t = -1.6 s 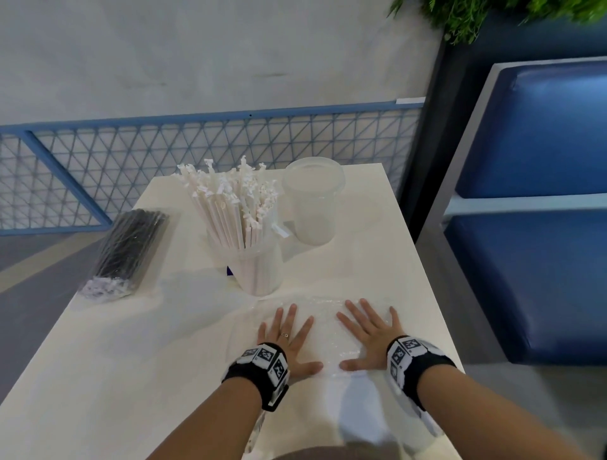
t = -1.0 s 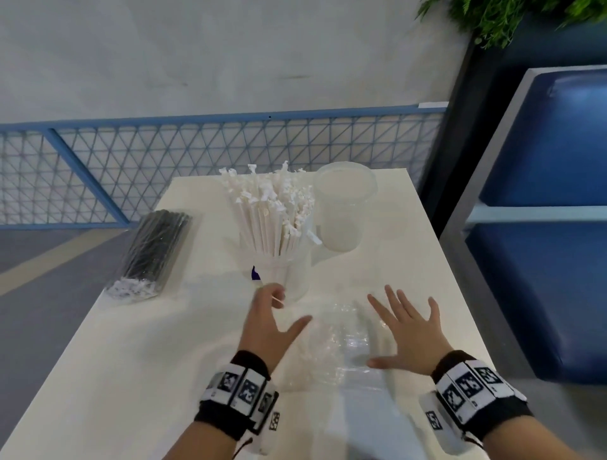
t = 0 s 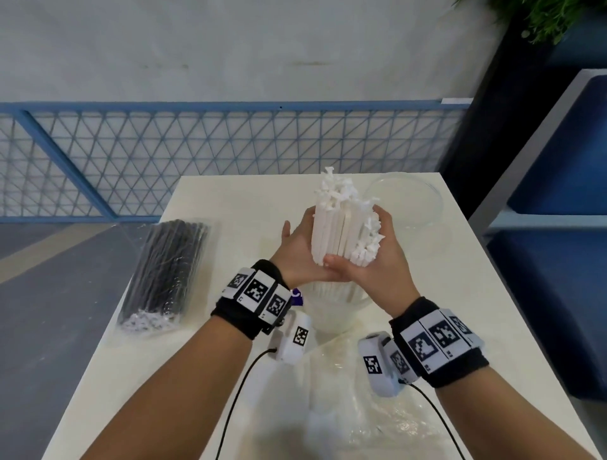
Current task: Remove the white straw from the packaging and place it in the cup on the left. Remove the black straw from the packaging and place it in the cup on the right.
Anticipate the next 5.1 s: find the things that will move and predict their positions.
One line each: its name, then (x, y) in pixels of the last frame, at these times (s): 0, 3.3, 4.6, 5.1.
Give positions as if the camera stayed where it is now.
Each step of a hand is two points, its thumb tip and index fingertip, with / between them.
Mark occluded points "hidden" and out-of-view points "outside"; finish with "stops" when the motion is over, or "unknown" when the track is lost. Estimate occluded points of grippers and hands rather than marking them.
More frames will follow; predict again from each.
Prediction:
bunch of white wrapped straws: (342, 230) (340, 253) stops
clear plastic black-straw bag: (165, 275) (165, 275) (184, 294) (274, 302)
left hand: (356, 274)/(332, 225) outside (187, 315)/(171, 310) (287, 399)/(241, 324)
right hand: (324, 261)/(360, 206) (321, 343)/(318, 344) (224, 339)/(225, 306) (231, 388)/(268, 310)

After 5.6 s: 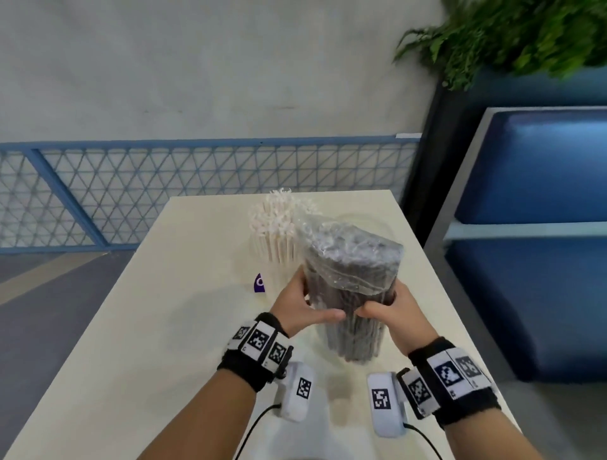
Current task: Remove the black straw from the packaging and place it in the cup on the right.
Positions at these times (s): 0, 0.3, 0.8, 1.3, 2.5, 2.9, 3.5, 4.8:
clear plastic black-straw bag: (349, 289) (350, 300) (328, 304) (327, 304) (307, 303) (302, 302) (295, 298) (287, 296)
handful of black wrapped straws: hidden hidden hidden hidden hidden (331, 221) (337, 225) (423, 198)
left hand: (344, 315)/(321, 268) (346, 324)/(328, 274) (328, 320)/(311, 277) (321, 323)/(308, 284) (324, 318)/(294, 262) (316, 313)/(285, 261) (310, 312)/(284, 267) (296, 306)/(266, 266)
right hand: (355, 314)/(353, 276) (359, 328)/(352, 295) (351, 293)/(357, 264) (373, 219)/(371, 220) (323, 257)/(319, 258) (337, 202)/(343, 180) (311, 230)/(320, 226) (390, 192)/(403, 192)

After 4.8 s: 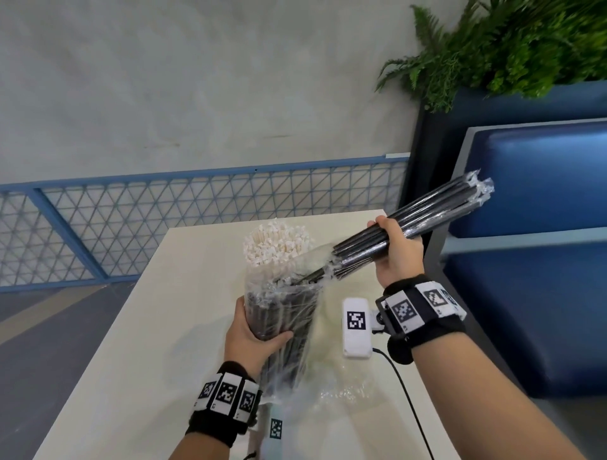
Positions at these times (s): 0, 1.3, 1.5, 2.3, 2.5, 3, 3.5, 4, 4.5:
handful of black wrapped straws: (406, 226) (358, 256) (358, 259) (358, 259) (358, 259) (358, 259) (358, 259) (358, 259) hidden
handful of black wrapped straws: hidden hidden hidden hidden hidden hidden (302, 291) (327, 265) (370, 252)
left hand: (294, 336)/(262, 296) (293, 337)/(264, 297) (296, 338)/(264, 298) (300, 342)/(274, 304) (295, 346)/(261, 297) stops
right hand: (377, 219)/(390, 217) (342, 238)/(368, 221) (345, 228)/(353, 217) (298, 315)/(309, 280) (292, 315)/(294, 282) (277, 330)/(282, 292) (284, 283)/(298, 268) (304, 268)/(316, 251) (372, 225)/(377, 225)

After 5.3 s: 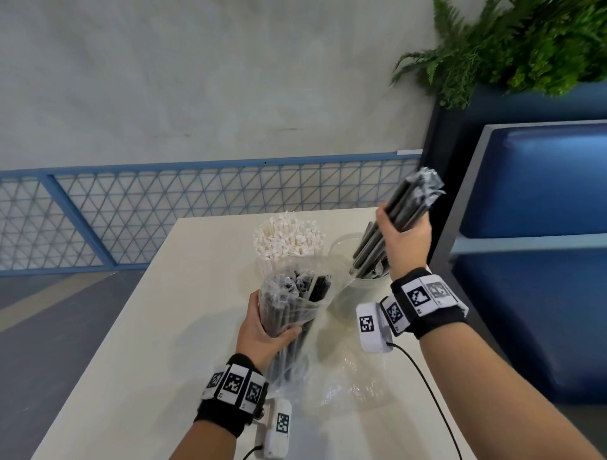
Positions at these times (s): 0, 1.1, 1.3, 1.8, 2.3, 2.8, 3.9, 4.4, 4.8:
clear plastic black-straw bag: (291, 318) (289, 314) (286, 315) (277, 320) (276, 324) (282, 322) (280, 315) stops
handful of black wrapped straws: (396, 223) (368, 240) (363, 249) (363, 249) (363, 249) (363, 249) (363, 249) hidden hidden
handful of black wrapped straws: hidden hidden hidden hidden hidden (310, 287) (335, 256) (391, 243) (426, 222)
left hand: (305, 330)/(277, 291) (297, 328)/(271, 286) (294, 330)/(268, 287) (287, 333)/(269, 293) (290, 335)/(267, 295) (293, 330)/(272, 295) (293, 328)/(275, 296) stops
right hand: (381, 208)/(394, 203) (370, 231)/(373, 221) (358, 229)/(375, 212) (288, 292)/(305, 256) (271, 314)/(281, 275) (294, 279)/(301, 265) (312, 248)/(324, 240) (391, 213)/(402, 214) (428, 190)/(445, 193)

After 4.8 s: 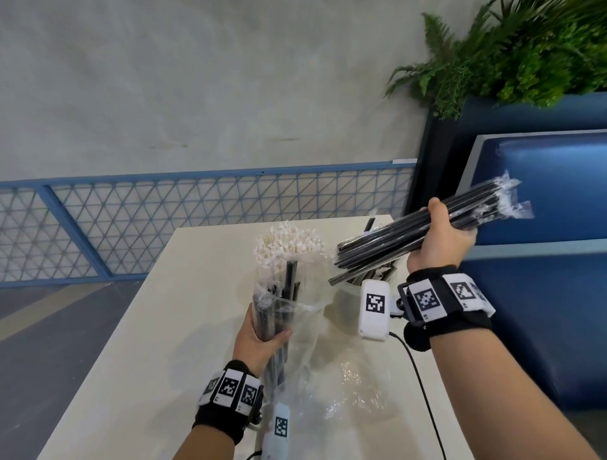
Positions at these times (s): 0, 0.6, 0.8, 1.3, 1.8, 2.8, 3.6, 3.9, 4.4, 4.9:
clear plastic black-straw bag: (279, 322) (289, 322) (290, 323) (289, 323) (288, 324) (279, 329) (281, 337) (280, 340) (286, 345) (292, 349)
handful of black wrapped straws: (424, 230) (375, 234) (375, 236) (365, 251) (363, 250) (365, 255) stops
left hand: (291, 334)/(274, 306) (295, 332)/(274, 303) (294, 333)/(274, 304) (292, 334)/(277, 303) (293, 333)/(277, 303) (287, 336)/(272, 308) (294, 347)/(277, 312) (297, 347)/(276, 312) (304, 366)/(298, 326) (306, 368)/(300, 327)
right hand: (425, 200)/(442, 202) (353, 230)/(374, 218) (358, 226)/(396, 198) (352, 243)/(361, 219) (367, 243)/(360, 232) (307, 287)/(301, 276) (290, 318)/(297, 284) (290, 326)/(294, 291) (262, 344)/(281, 299) (274, 338)/(278, 312)

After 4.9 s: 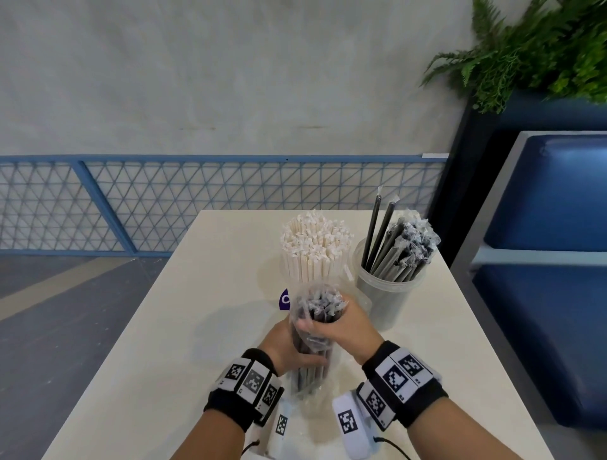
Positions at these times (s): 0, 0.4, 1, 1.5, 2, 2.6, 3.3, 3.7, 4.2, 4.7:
clear plastic black-straw bag: (314, 339) (320, 335) (324, 335) (337, 300) (335, 303) (310, 299) (306, 281) (303, 278) (276, 259) (273, 302)
handful of black wrapped straws: (319, 318) (327, 316) (340, 315) (362, 277) (367, 280) (446, 197) (393, 236) (381, 236) (389, 253) (389, 253)
left hand: (326, 359)/(321, 318) (330, 360)/(326, 317) (332, 361)/(334, 324) (350, 340)/(324, 284) (334, 342)/(319, 305) (294, 332)/(288, 316) (297, 320)/(290, 301) (295, 317)/(287, 297) (291, 304)/(273, 284) (271, 297)/(220, 295)
right hand: (297, 326)/(302, 301) (311, 301)/(319, 286) (340, 312)/(320, 279) (348, 255)/(353, 247) (366, 249)/(371, 238) (450, 156)/(468, 152) (368, 227)/(386, 217) (371, 224)/(369, 193) (364, 247)/(381, 223) (343, 342)/(337, 324)

